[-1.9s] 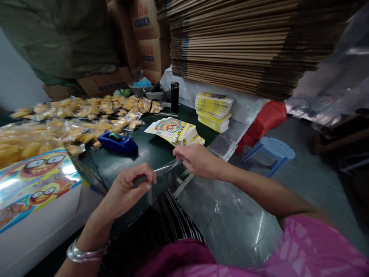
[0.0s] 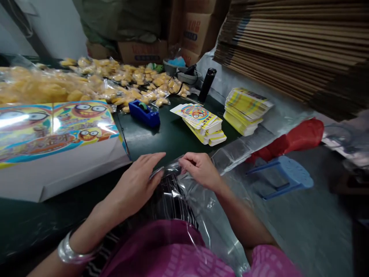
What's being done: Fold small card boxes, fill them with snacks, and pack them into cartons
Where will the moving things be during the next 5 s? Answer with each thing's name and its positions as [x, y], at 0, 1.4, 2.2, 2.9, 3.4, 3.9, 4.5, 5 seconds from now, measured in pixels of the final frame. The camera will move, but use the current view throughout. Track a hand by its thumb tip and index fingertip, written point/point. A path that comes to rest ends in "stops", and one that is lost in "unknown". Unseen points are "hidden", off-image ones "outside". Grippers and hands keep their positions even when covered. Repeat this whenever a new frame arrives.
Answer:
clear plastic bag: [199, 215] [184, 192] [188, 190] [185, 198] [166, 171] [177, 156] [190, 138] [83, 16]
left hand: [164, 170]/[167, 157] [175, 156]/[177, 156] [157, 151]/[160, 151] [182, 159]/[184, 165] unknown
right hand: [179, 160]/[181, 169] [180, 158]/[171, 158] [188, 160]/[182, 165] [185, 163]/[184, 170] [201, 142]/[198, 148] [182, 126]/[184, 132] [221, 79]/[219, 91] outside

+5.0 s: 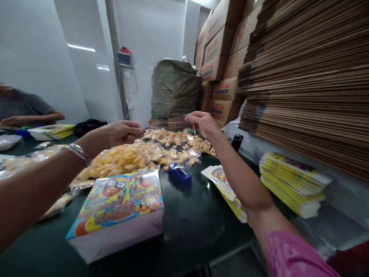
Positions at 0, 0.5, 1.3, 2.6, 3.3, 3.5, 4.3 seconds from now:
clear plastic bag: [167, 137] [114, 116] [122, 175] [123, 193] [123, 195] [123, 195] [124, 198]
left hand: [145, 133]/[141, 129] [94, 110]/[91, 111] [92, 185]/[92, 187] [60, 229]/[79, 223] [68, 230]/[84, 225] [68, 230]/[85, 226] [64, 248]/[89, 225]
right hand: [186, 118]/[187, 119] [131, 109]/[134, 111] [151, 172]/[149, 175] [155, 196]/[156, 202] [156, 197]/[157, 202] [157, 196]/[158, 202] [160, 204]/[157, 204]

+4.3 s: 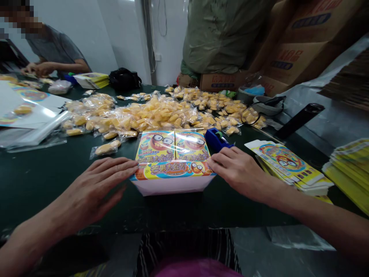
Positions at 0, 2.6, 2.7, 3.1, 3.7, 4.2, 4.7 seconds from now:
clear plastic bag: [174, 152] [172, 148] [172, 150] [171, 156] [180, 162] [173, 167] [172, 162]
colorful cartoon display box: [174, 161] [171, 160] [171, 160] [171, 161] [179, 167] [174, 172] [173, 170]
left hand: [126, 182]/[143, 169] [156, 125]/[153, 125] [157, 126]/[154, 126] [158, 125]/[155, 126] [144, 140]/[144, 148] [135, 154]/[131, 154] [141, 122]/[135, 120]
right hand: [212, 166]/[207, 165] [193, 124]/[196, 128] [192, 128]/[195, 130] [190, 137]/[191, 139] [204, 138]/[203, 143] [202, 143]/[197, 143] [194, 116]/[192, 118]

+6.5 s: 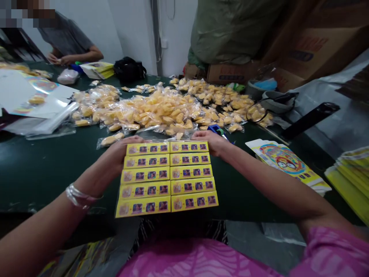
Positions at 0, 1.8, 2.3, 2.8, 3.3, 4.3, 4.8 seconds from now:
clear plastic bag: [168, 175] [176, 177] [180, 184] [181, 193] [177, 195] [180, 196] [182, 196]
colorful cartoon display box: [168, 178] [176, 178] [179, 185] [179, 193] [175, 196] [179, 196] [180, 197]
right hand: [188, 140]/[193, 141] [208, 173]/[212, 181] [208, 173]/[210, 178] [212, 174]/[214, 182] [216, 176]/[218, 186] [217, 177]/[212, 179] [212, 173]/[209, 178]

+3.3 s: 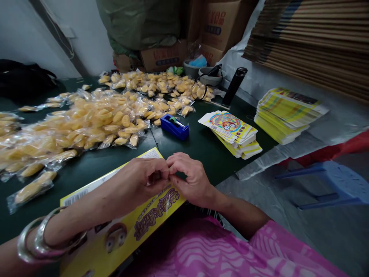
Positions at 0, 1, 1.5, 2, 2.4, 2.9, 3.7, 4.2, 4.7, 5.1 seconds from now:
clear plastic bag: [130, 218] [126, 220] [129, 220] [134, 210] [126, 222] [126, 223] [126, 223] [126, 224] [111, 213] [136, 228]
colorful cartoon display box: [128, 219] [124, 222] [127, 221] [133, 212] [125, 224] [125, 225] [125, 224] [125, 226] [116, 210] [138, 229]
left hand: [161, 176]/[161, 185] [162, 173]/[165, 178] [169, 176]/[162, 183] [145, 187]/[143, 199] [167, 175]/[166, 180] [156, 178]/[155, 192] unknown
right hand: [169, 172]/[172, 181] [165, 175]/[163, 178] [162, 172]/[162, 178] [162, 174]/[164, 179] [166, 173]/[164, 181] [165, 173]/[164, 181] [164, 174]/[166, 182] [161, 174]/[164, 180] [164, 175]/[167, 183] [168, 183]/[168, 191]

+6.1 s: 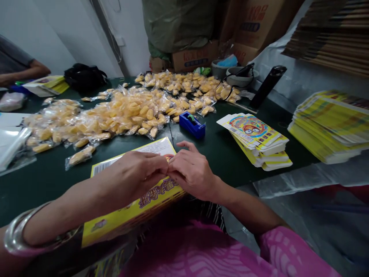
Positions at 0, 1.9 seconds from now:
clear plastic bag: [135, 200] [136, 187]
colorful cartoon display box: [135, 202] [137, 190]
left hand: [163, 172]/[166, 179] [40, 269]/[14, 237]
right hand: [167, 166]/[171, 174] [167, 162]/[174, 163]

